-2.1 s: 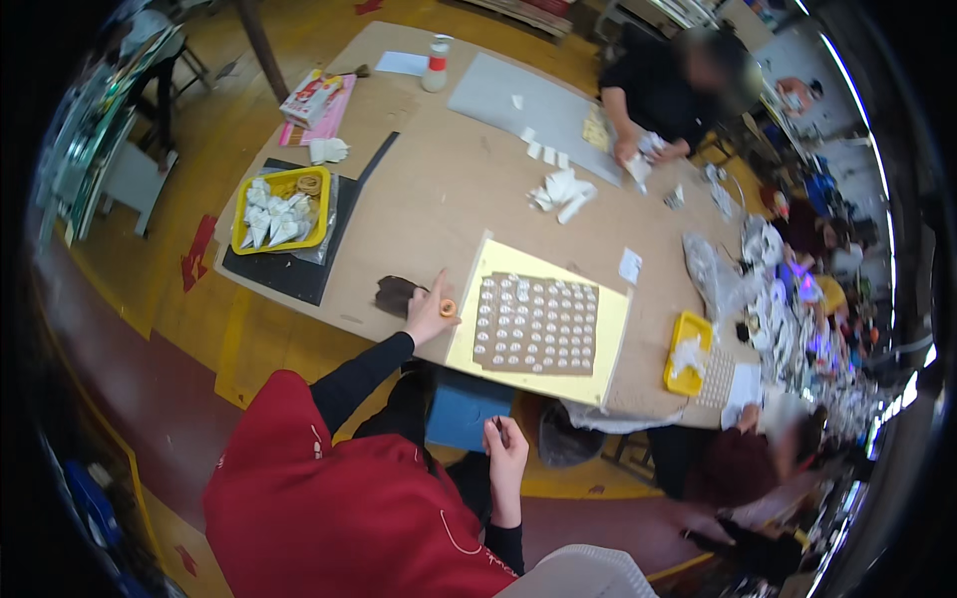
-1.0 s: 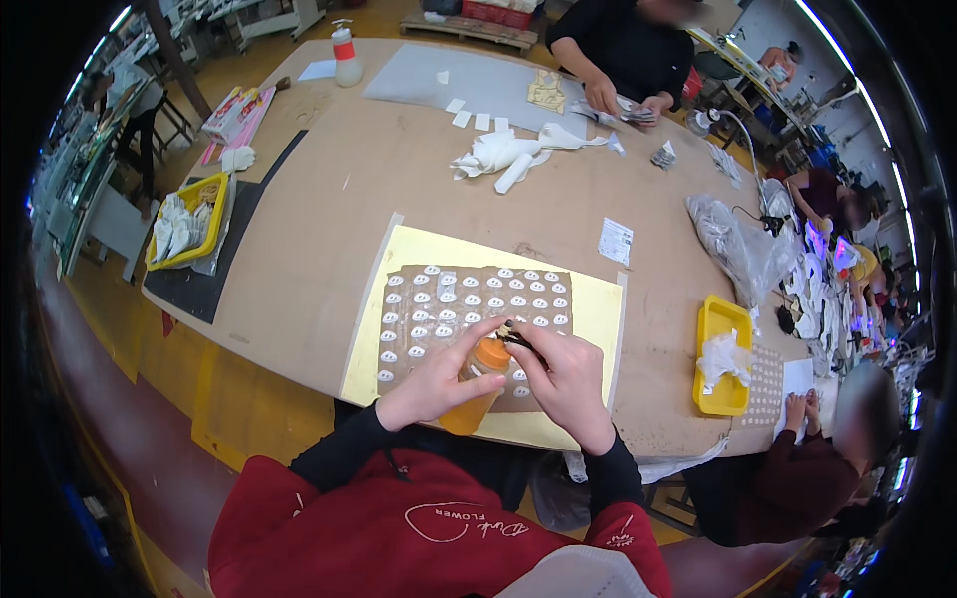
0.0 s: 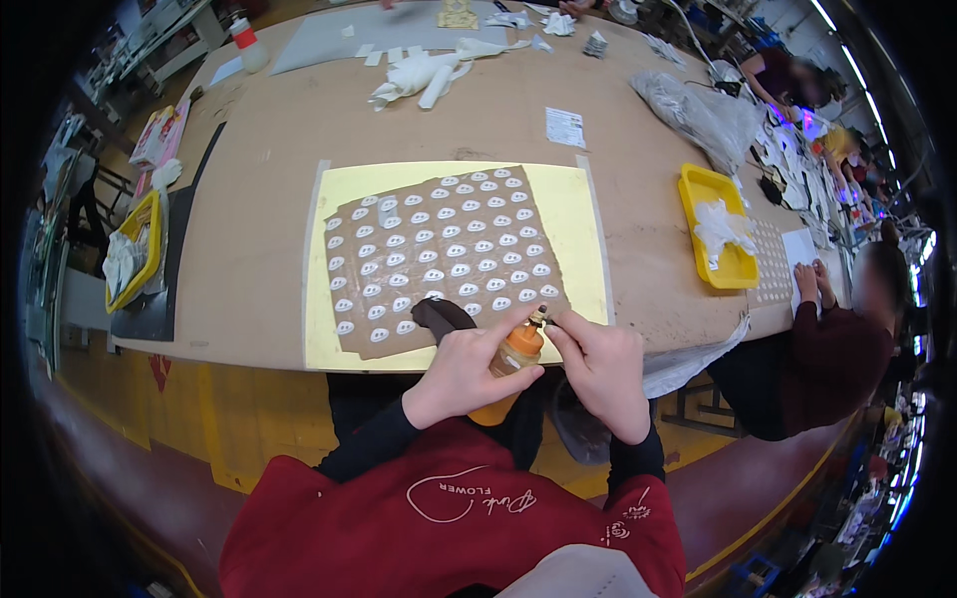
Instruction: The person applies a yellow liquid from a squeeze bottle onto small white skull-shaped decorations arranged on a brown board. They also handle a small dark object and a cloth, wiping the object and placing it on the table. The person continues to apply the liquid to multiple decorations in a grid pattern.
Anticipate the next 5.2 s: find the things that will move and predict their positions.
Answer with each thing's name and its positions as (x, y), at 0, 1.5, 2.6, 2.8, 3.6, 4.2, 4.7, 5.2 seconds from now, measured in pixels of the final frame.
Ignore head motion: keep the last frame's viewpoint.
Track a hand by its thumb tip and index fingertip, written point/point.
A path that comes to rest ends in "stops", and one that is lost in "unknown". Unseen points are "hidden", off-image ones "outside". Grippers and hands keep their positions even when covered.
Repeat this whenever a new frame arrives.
orange-capped squeeze bottle: (507, 371) (426, 408) (449, 417) (477, 411) (494, 414) (465, 405) (452, 412) (438, 420)
small thread snips: (556, 324) (491, 337) (526, 346) (549, 336) (566, 338) (581, 351) (502, 363) (485, 370)
brown board with white decorations: (441, 259) (433, 232) stops
small dark nozzle wrap: (538, 317) (436, 349) (490, 365) (521, 357) (534, 363) (502, 357) (484, 359) (469, 367)
left hand: (538, 373)/(533, 302) (438, 409)/(463, 379) (467, 416)/(497, 398) (505, 410)/(515, 377) (537, 398)/(519, 385) (513, 383)/(485, 377) (491, 381)/(486, 389) (478, 392)/(479, 405)
right hand: (554, 331)/(562, 331) (481, 333)/(492, 289) (503, 360)/(516, 379) (532, 348)/(545, 368) (550, 347)/(560, 370) (551, 347)/(545, 357) (497, 366)/(499, 354) (484, 377)/(493, 371)

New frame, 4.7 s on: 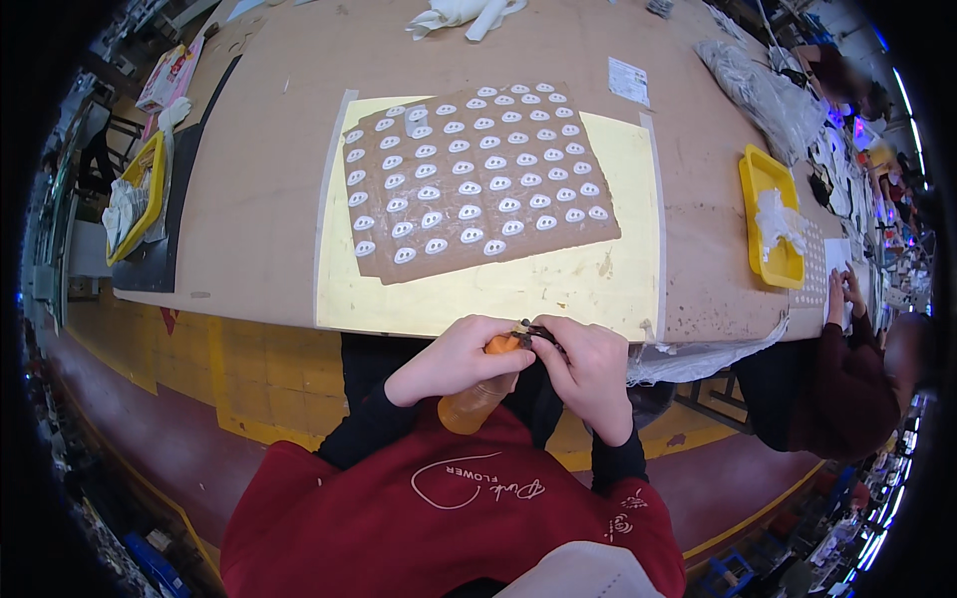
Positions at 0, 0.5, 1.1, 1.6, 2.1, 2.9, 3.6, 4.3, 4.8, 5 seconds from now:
orange-capped squeeze bottle: (481, 387) (466, 396) (467, 393) (478, 400) (478, 403) (475, 404) (472, 402) (472, 401) (461, 415) (469, 417)
small thread snips: (544, 338) (525, 344) (524, 335) (504, 340) (497, 339) (498, 338) (490, 335) (492, 332) (531, 361) (553, 361)
small dark nozzle wrap: (523, 330) (506, 338) (495, 328) (484, 334) (490, 335) (488, 334) (485, 333) (484, 331) (495, 354) (511, 354)
left hand: (531, 357)/(522, 363) (515, 369)/(513, 382) (505, 354)/(503, 374) (498, 352)/(502, 370) (501, 355)/(505, 371) (498, 355)/(501, 372) (495, 352)/(498, 371) (495, 350)/(498, 370) (507, 384)/(499, 397) (520, 389)/(510, 400)
right hand: (539, 340)/(543, 327) (522, 352)/(533, 345) (520, 343)/(528, 335) (508, 349)/(522, 344) (506, 347)/(521, 345) (503, 342)/(519, 339) (496, 346)/(514, 346) (497, 338)/(517, 341) (502, 366)/(505, 361) (522, 348)/(527, 349)

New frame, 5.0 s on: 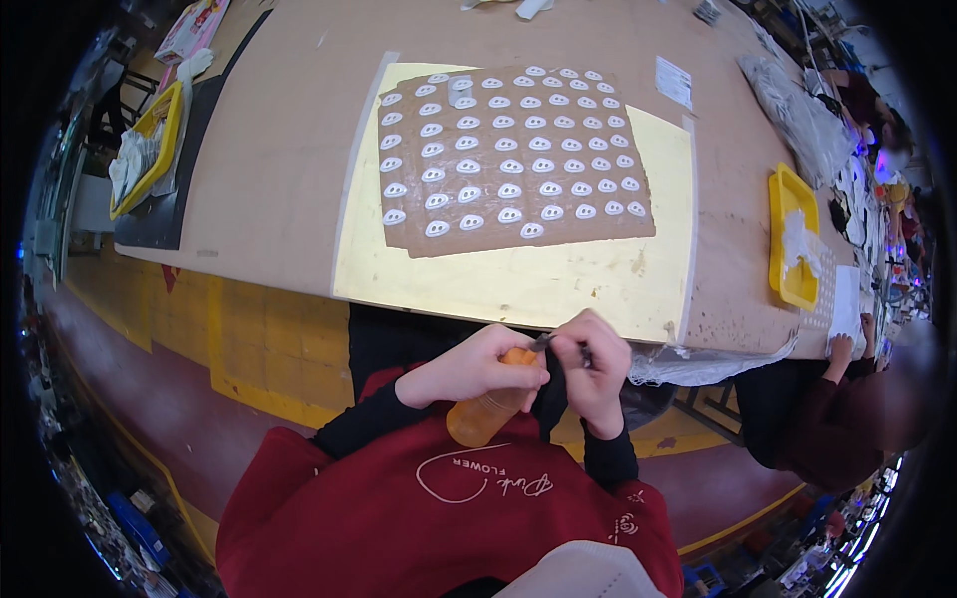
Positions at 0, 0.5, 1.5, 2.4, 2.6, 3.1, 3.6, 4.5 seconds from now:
orange-capped squeeze bottle: (489, 404) (518, 403) (583, 280) (590, 273) (590, 273) (627, 276) (621, 276) (618, 281)
small thread snips: (583, 354) (626, 354) (730, 415) (697, 298) (698, 308) stops
dark brown cloth: hidden hidden hidden (534, 292) (539, 293) (353, 217) (301, 219) (301, 219)
small dark nozzle wrap: (541, 342) (591, 339) hidden hidden hidden hidden hidden hidden
left hand: (547, 380)/(533, 390) (578, 395)/(560, 391) (619, 313)/(612, 266) (494, 274)/(495, 231) (503, 289)/(496, 248) (290, 209)/(281, 189) (174, 124)/(172, 119) (128, 91)/(137, 88)
right hand: (553, 337)/(557, 339) (604, 322)/(605, 323) (728, 406)/(733, 404) (688, 300)/(712, 281) (605, 314)/(672, 247) (602, 277)/(664, 245) (594, 278)/(667, 251) (579, 286)/(651, 267)

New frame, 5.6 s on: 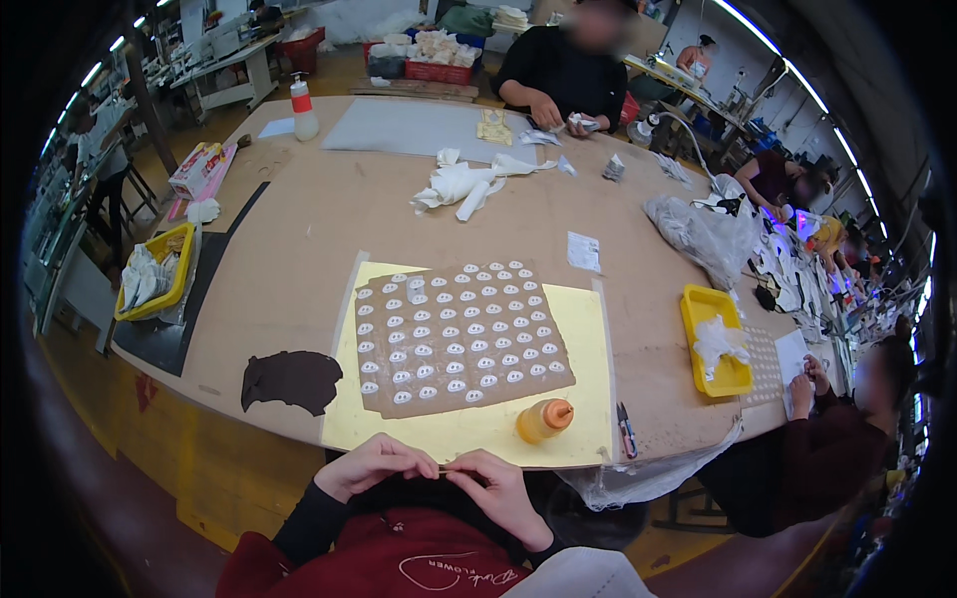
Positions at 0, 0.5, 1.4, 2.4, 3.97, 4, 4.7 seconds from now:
dark brown cloth: (292, 381) (292, 381) (292, 381) (292, 381) (432, 461) (434, 461) (448, 473)
thin rubber band: (443, 469) (426, 490) hidden hidden hidden hidden hidden
left hand: (413, 464)/(426, 475) (358, 456)/(378, 463) (434, 486)/(439, 479) (385, 433)/(398, 418) (429, 457)/(421, 447) (430, 457)/(421, 449) (441, 455)/(433, 454)
right hand: (453, 478)/(453, 467) (478, 477)/(472, 478) (449, 455)/(448, 452) (459, 545)/(430, 468) (453, 471)/(443, 460) (454, 471)/(444, 461) (441, 473)/(437, 459)

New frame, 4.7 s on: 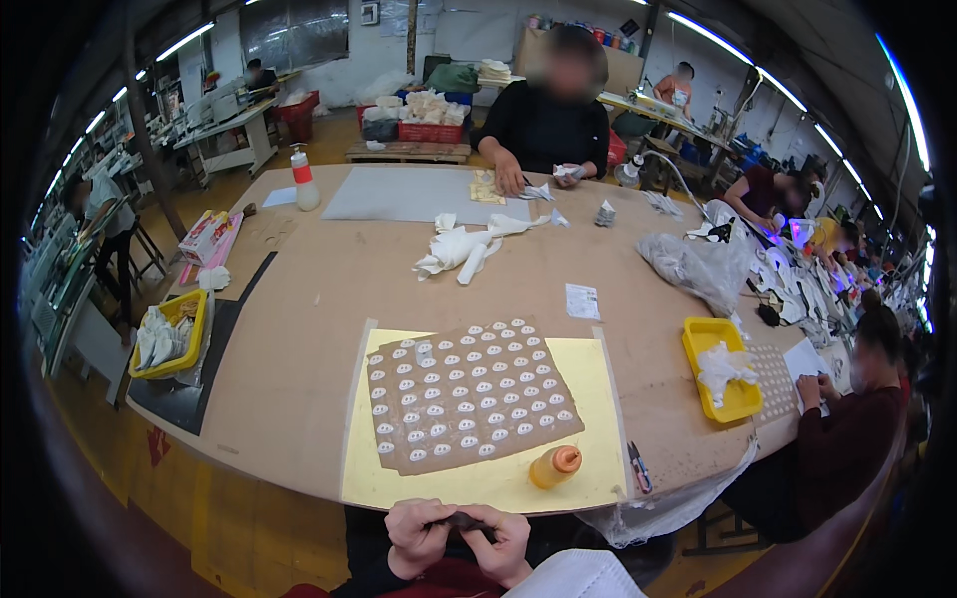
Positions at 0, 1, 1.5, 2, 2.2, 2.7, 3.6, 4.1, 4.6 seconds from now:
dark brown cloth: (465, 523) (475, 524) (561, 500) (576, 479) (572, 480) (592, 471) (568, 471) (559, 475) (562, 478)
left hand: (457, 506)/(449, 506) (457, 509)/(470, 492) (541, 486)/(558, 471) (565, 454)/(582, 443) (561, 454)/(582, 439) (590, 474)/(599, 451) (560, 457)/(569, 442) (559, 455)/(563, 454) (563, 453)/(565, 457)
right hand: (458, 523)/(453, 510) (485, 516)/(484, 492) (566, 494)/(575, 466) (587, 472)/(598, 444) (581, 471)/(590, 444) (609, 469)/(615, 443) (585, 464)/(588, 446) (575, 462)/(575, 456) (575, 460)/(575, 456)

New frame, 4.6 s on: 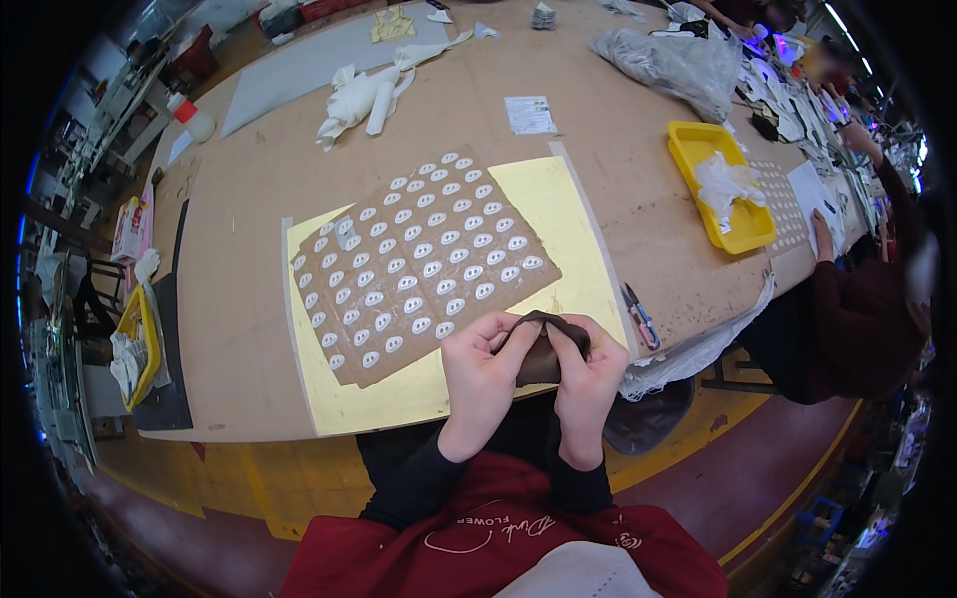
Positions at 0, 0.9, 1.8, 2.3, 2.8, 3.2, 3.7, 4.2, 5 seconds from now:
dark brown cloth: (544, 344) (548, 344) (543, 343) (562, 317) (550, 338) (557, 350) (548, 336) (541, 340) (550, 341)
thin rubber band: hidden hidden hidden hidden hidden (662, 324) (543, 340) (556, 331) (579, 322)
left hand: (530, 322)/(534, 325) (531, 333)/(528, 332) (552, 349)/(548, 339) (551, 338)/(545, 327) (550, 338)/(550, 335) (552, 342)/(553, 338) (546, 349)/(551, 341) (535, 340)/(538, 331) (553, 352)/(556, 332)
right hand: (549, 327)/(549, 322) (549, 318)/(550, 337) (575, 315)/(555, 319) (551, 303)/(546, 306) (563, 303)/(559, 310) (650, 316)/(634, 301) (557, 360)/(578, 354) (572, 358)/(586, 356) (602, 322)/(550, 284)

